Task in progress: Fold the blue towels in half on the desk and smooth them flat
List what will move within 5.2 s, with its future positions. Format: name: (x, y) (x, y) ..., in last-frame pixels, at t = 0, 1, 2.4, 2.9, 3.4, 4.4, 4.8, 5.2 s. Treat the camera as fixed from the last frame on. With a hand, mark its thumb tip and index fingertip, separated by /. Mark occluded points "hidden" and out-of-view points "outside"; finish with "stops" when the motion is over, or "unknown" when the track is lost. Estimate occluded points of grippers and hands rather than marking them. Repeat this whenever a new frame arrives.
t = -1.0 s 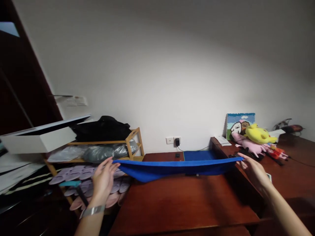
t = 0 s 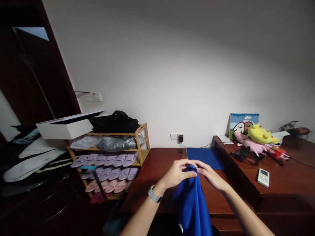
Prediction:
blue towel: (192, 203) (182, 185) (181, 188) (176, 197) (177, 212) (180, 189) (181, 190) (181, 192)
left hand: (198, 175)/(197, 168) (184, 150)/(183, 149) (195, 162)/(192, 164) (152, 140)/(150, 142) (131, 166)/(127, 169) (137, 196)/(136, 197) (131, 205)/(134, 202) (129, 209)/(132, 210)
right hand: (196, 167)/(190, 164) (190, 194)/(191, 197) (190, 175)/(188, 169) (213, 203)/(211, 203) (251, 211)/(249, 208) (224, 202)/(222, 204) (235, 212)/(230, 210) (221, 195)/(220, 195)

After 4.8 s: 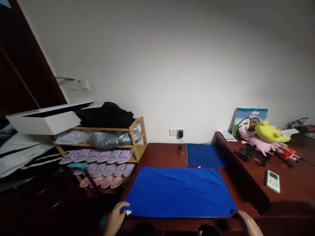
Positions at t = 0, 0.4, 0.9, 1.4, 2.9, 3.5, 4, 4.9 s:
left hand: (125, 209)/(129, 205) (123, 213)/(126, 213) (149, 175)/(150, 169) (150, 175)/(148, 169) unknown
right hand: (239, 216)/(233, 212) (224, 197)/(222, 196) (211, 181)/(212, 173) (188, 174)/(190, 167) (170, 174)/(172, 168) (215, 175)/(217, 169) (184, 189)/(184, 179) (224, 201)/(222, 190)

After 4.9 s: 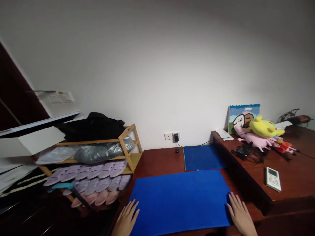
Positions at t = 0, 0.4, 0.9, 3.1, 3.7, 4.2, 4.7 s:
blue towel: (180, 199) (180, 196) (182, 197) (177, 198) (150, 207) (153, 205) (149, 207)
left hand: (138, 211)/(139, 201) (150, 185)/(149, 178) (150, 185)/(149, 177) unknown
right hand: (226, 206)/(224, 195) (181, 182)/(182, 175) (219, 179)/(221, 172) (211, 167)/(211, 169) (138, 175)/(141, 175) (138, 184)/(136, 184) (155, 175)/(152, 176)

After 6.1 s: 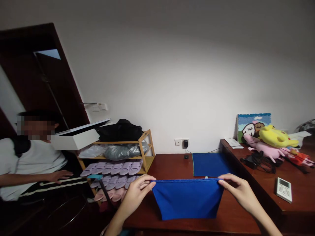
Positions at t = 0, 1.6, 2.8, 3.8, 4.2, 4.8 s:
blue towel: (188, 199) (175, 195) (180, 200) (181, 198) stops
right hand: (220, 182)/(218, 180) (187, 196)/(190, 187) (195, 184)/(197, 178) stops

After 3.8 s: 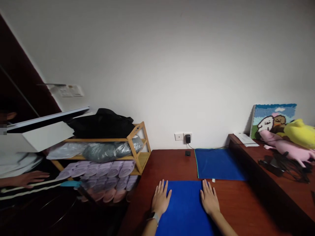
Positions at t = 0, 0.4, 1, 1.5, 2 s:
blue towel: (185, 207) (185, 204) (185, 205) (187, 209) (186, 214)
left hand: (171, 189)/(167, 180) (173, 187)/(170, 178) (184, 190)/(181, 180) (179, 193)/(176, 182) (182, 211)/(179, 196)
right hand: (201, 190)/(203, 181) (201, 189)/(204, 181) (200, 189)/(203, 180) (202, 192)/(205, 183) (205, 204)/(206, 192)

